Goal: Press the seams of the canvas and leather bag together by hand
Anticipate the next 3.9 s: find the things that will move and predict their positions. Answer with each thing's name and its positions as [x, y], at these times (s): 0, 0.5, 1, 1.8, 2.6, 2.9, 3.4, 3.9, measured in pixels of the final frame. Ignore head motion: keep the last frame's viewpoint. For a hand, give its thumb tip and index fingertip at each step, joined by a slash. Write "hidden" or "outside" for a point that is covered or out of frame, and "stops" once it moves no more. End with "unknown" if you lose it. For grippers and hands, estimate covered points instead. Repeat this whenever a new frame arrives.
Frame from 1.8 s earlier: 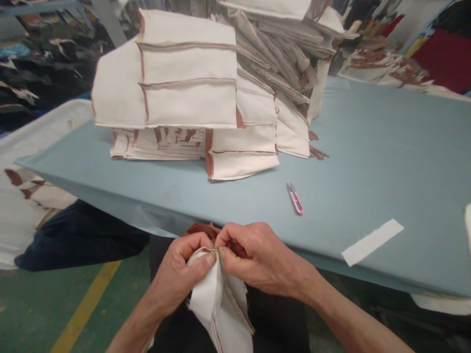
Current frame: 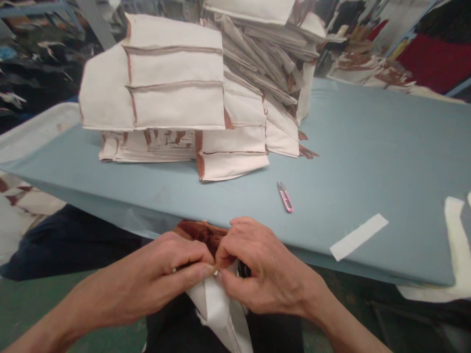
cream canvas bag with brown leather trim: [216, 294] [204, 294] [207, 292] [208, 290] [213, 271] [221, 283] [220, 292] [211, 257]
left hand: [211, 267]/[198, 290] [208, 280]/[199, 302] [208, 286]/[181, 296] outside/[183, 338] [232, 317]/[235, 289] [220, 267]/[226, 291] [232, 273]/[207, 296] [228, 324]/[190, 332]
right hand: [223, 269]/[228, 277] [207, 267]/[234, 291] [211, 287]/[231, 305] [209, 323]/[247, 341] [240, 337]/outside [227, 272]/[253, 303] [230, 290]/[245, 311] [236, 325]/[244, 324]

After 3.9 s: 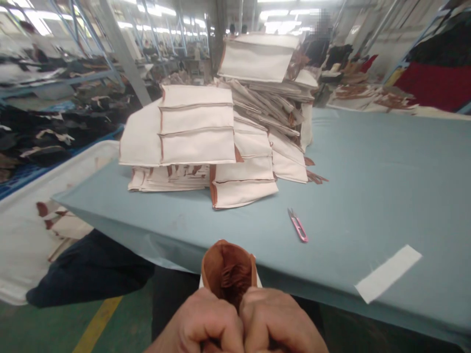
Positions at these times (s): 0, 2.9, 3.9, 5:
cream canvas bag with three stitched panels: [197, 126] [197, 126] [246, 177] hidden
left hand: outside [104, 113]/[92, 104] [213, 190]/[225, 183] unknown

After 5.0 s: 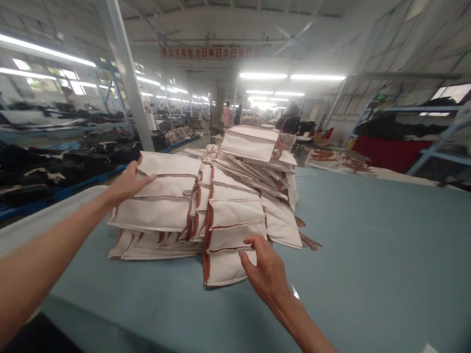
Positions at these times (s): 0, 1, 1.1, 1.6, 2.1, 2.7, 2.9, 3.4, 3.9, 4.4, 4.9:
cream canvas bag with brown leather trim: [234, 250] [232, 254] [233, 256] [267, 294] outside outside outside outside outside outside outside
cream canvas bag with three stitched panels: hidden [166, 190] [165, 190] [178, 188] [184, 187] stops
right hand: [245, 251]/[244, 244] [238, 231]/[237, 234] [241, 236]/[239, 239] [289, 291]/[286, 293] outside outside outside outside outside outside outside

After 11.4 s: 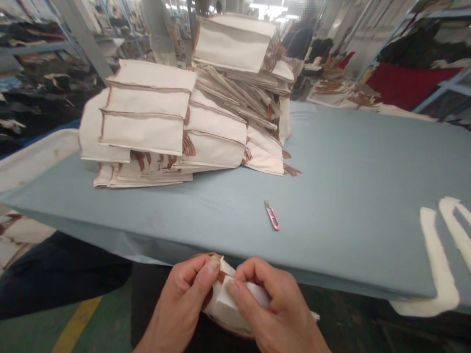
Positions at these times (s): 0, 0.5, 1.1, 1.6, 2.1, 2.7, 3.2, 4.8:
cream canvas bag with brown leather trim: [232, 299] [219, 295] [219, 298] [218, 298] [218, 289] [208, 294] [206, 285] [203, 325]
short white fabric strip: [239, 295] [230, 287] [229, 289] [231, 290] [231, 289] [221, 305] [226, 317] [199, 347]
left hand: [222, 258]/[219, 290] [213, 259]/[202, 296] [210, 261]/[199, 297] [210, 260]/[200, 296] [212, 283]/[216, 293] [207, 287]/[219, 301] [206, 279]/[220, 288] [189, 308]/[216, 314]
right hand: [229, 277]/[236, 299] [223, 272]/[226, 292] [218, 269]/[217, 285] [220, 269]/[220, 283] [220, 270]/[220, 283] [215, 279]/[220, 289] [221, 260]/[215, 266] [204, 300]/[226, 317]

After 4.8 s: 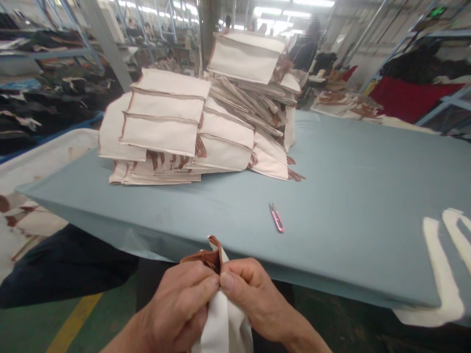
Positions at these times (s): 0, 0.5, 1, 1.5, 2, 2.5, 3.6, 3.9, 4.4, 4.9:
cream canvas bag with brown leather trim: [219, 304] [221, 308] [223, 307] [221, 306] [230, 315] [242, 300] [219, 285] [215, 299] [218, 310] [227, 308]
short white fabric strip: [217, 322] [223, 336] [240, 337] [232, 341] outside [245, 333] [235, 337] [233, 338] [260, 295] [262, 288]
left hand: [205, 291]/[232, 293] [223, 295]/[231, 308] unknown
right hand: [223, 279]/[238, 302] [229, 289]/[249, 318] [233, 297]/[254, 312] [238, 303]/[244, 329] [239, 321]/[249, 329] [251, 288]/[254, 311] [246, 307]/[244, 310] [212, 293]/[238, 308] [247, 246]/[265, 266] [253, 240]/[264, 258]

